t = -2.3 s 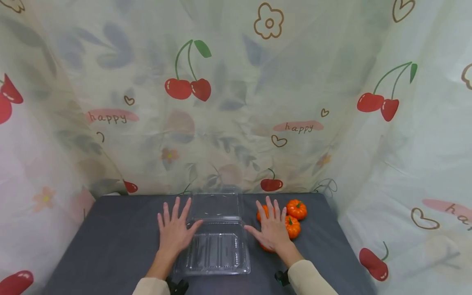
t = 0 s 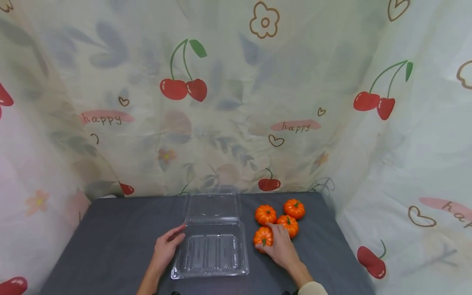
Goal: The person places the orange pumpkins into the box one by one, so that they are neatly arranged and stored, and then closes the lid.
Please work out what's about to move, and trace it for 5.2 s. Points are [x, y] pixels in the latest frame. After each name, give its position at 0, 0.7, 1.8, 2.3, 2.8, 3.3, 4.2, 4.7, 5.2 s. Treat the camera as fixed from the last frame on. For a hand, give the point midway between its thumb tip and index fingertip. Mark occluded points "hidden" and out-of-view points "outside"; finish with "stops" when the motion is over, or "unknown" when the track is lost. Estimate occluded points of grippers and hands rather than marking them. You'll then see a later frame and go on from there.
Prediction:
small orange pumpkin: [264, 238] [259, 241] [260, 232] [255, 222] [244, 217] [233, 223] [225, 234] [226, 238] [227, 239]
right hand: [261, 231] [254, 235] [260, 219] [254, 213] [244, 212] [232, 219] [224, 228] [224, 233] [224, 233]

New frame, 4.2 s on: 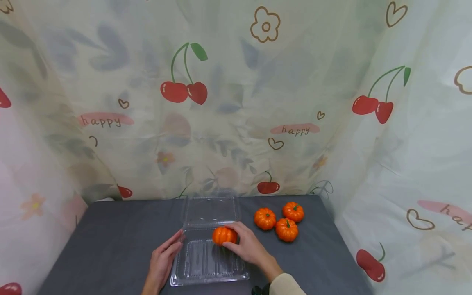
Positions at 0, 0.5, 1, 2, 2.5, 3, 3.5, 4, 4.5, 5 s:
right hand: [224, 231] [224, 236] [224, 236] [231, 221] [240, 214] [254, 210] [262, 207] [262, 210] [258, 213] [252, 217]

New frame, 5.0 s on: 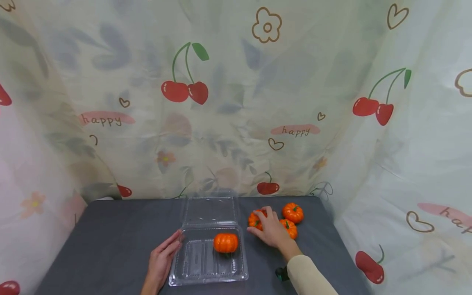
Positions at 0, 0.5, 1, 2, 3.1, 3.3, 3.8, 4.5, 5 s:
small orange pumpkin: [257, 221] [254, 225] [252, 226] [240, 211] [213, 223] [207, 229] [199, 237] [194, 244] [192, 244]
right hand: [251, 217] [250, 217] [248, 217] [238, 204] [210, 220] [204, 224] [198, 232] [193, 238] [191, 238]

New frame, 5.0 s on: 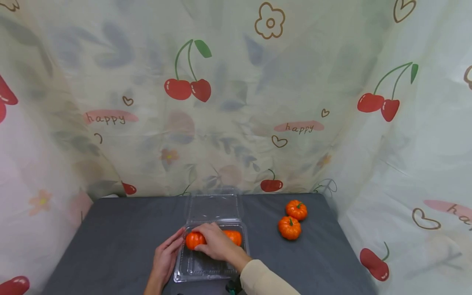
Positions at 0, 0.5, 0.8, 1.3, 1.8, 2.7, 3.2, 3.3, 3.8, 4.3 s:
right hand: [195, 235] [194, 236] [195, 235] [199, 230] [209, 224] [234, 218] [248, 219] [251, 219] [265, 220] [275, 220]

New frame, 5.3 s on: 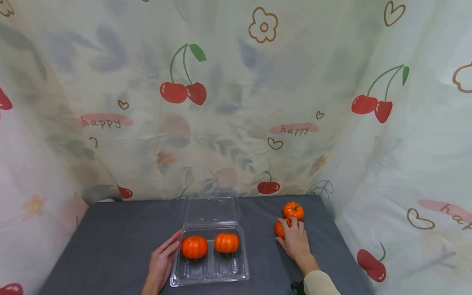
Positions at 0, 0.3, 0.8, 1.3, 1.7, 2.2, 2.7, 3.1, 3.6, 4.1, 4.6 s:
small orange pumpkin: [284, 229] [281, 229] [275, 227] [269, 227] [265, 224] [257, 228] [249, 234] [243, 240] [231, 251] [227, 259] [226, 262]
right hand: [275, 225] [274, 224] [269, 220] [265, 221] [263, 215] [254, 220] [245, 227] [239, 232] [229, 242] [224, 250] [225, 252]

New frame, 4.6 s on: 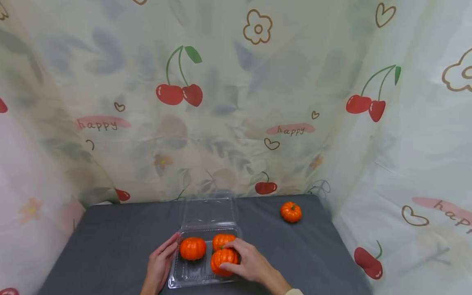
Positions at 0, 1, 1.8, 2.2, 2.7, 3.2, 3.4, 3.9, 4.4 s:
right hand: [223, 253] [221, 261] [223, 254] [228, 239] [235, 225] [248, 219] [254, 216] [268, 209] [280, 209]

